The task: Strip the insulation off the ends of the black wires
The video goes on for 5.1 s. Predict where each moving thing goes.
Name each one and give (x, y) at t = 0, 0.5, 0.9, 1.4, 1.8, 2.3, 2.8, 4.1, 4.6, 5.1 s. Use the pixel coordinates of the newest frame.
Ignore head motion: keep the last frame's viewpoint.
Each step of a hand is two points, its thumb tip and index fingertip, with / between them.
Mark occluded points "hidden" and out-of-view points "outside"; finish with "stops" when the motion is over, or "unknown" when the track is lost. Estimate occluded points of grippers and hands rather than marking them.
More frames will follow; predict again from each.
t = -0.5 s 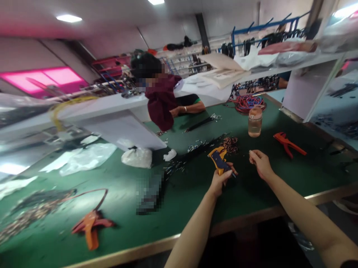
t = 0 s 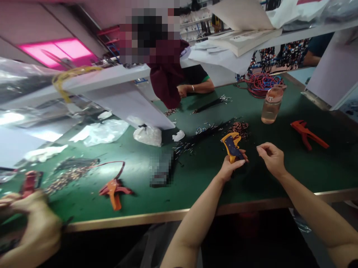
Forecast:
yellow and blue wire stripper: (233, 147) (241, 153) (241, 153) (241, 153) (240, 151) (234, 148) (239, 152) (238, 150) (233, 144) (234, 143)
thin black wire: (257, 147) (261, 145) (260, 146) (260, 145) (260, 144) (258, 147) (249, 155) (248, 158) hidden hidden
left hand: (245, 162)/(244, 152) (249, 171)/(251, 161) (250, 168)/(250, 165) (250, 167)/(247, 168) (251, 162)/(244, 168) (247, 163)/(245, 154) (251, 167)/(250, 157) (248, 158)/(241, 164) (244, 161)/(244, 154) (245, 159)/(247, 149)
right hand: (256, 147)/(257, 151) (260, 141)/(261, 148) (258, 143)/(261, 149) (259, 143)/(261, 149) (258, 142)/(261, 148) (257, 146)/(259, 152) (249, 155)/(249, 159) (248, 156)/(249, 162) (253, 147)/(258, 149) (247, 150)/(255, 150)

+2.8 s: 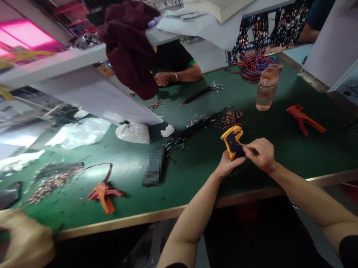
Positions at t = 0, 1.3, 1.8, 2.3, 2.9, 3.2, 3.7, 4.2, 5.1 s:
yellow and blue wire stripper: (233, 143) (233, 141) (226, 136) (228, 134) (227, 134) (227, 134) (230, 140) (237, 145) (237, 144)
thin black wire: (244, 147) (243, 149) hidden hidden hidden (252, 137) (251, 132) (251, 136) (253, 133)
left hand: (246, 158)/(246, 148) (243, 149)/(236, 155) (239, 152)/(239, 145) (240, 150)/(242, 139) (240, 149)/(242, 138) (239, 151)/(240, 141) (240, 158)/(243, 146) (245, 165)/(247, 153) (247, 158)/(242, 158)
right hand: (244, 146)/(245, 151) (243, 148)/(245, 153) (248, 137)/(254, 138) (242, 141)/(251, 140) (243, 138)/(250, 137) (249, 132)/(255, 134) (252, 126)/(256, 128) (253, 131)/(255, 134) (252, 130)/(256, 134)

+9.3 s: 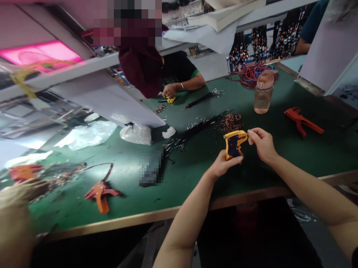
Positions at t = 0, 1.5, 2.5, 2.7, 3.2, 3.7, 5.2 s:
yellow and blue wire stripper: (234, 144) (230, 141) (230, 141) (228, 141) (228, 142) (225, 139) (234, 145)
thin black wire: (248, 134) (239, 142) (238, 143) (236, 143) (236, 145) (247, 134) (248, 134)
left hand: (244, 159)/(241, 159) (244, 156)/(242, 150) (244, 155)/(240, 152) (242, 152)/(239, 152) (240, 150)/(232, 159) (237, 153)/(237, 148) (246, 158)/(239, 163)
right hand: (246, 130)/(249, 137) (240, 144)/(235, 144) (238, 144)/(237, 146) (237, 144)/(237, 146) (237, 144)/(236, 147) (250, 133)/(246, 136) (249, 130)/(248, 138)

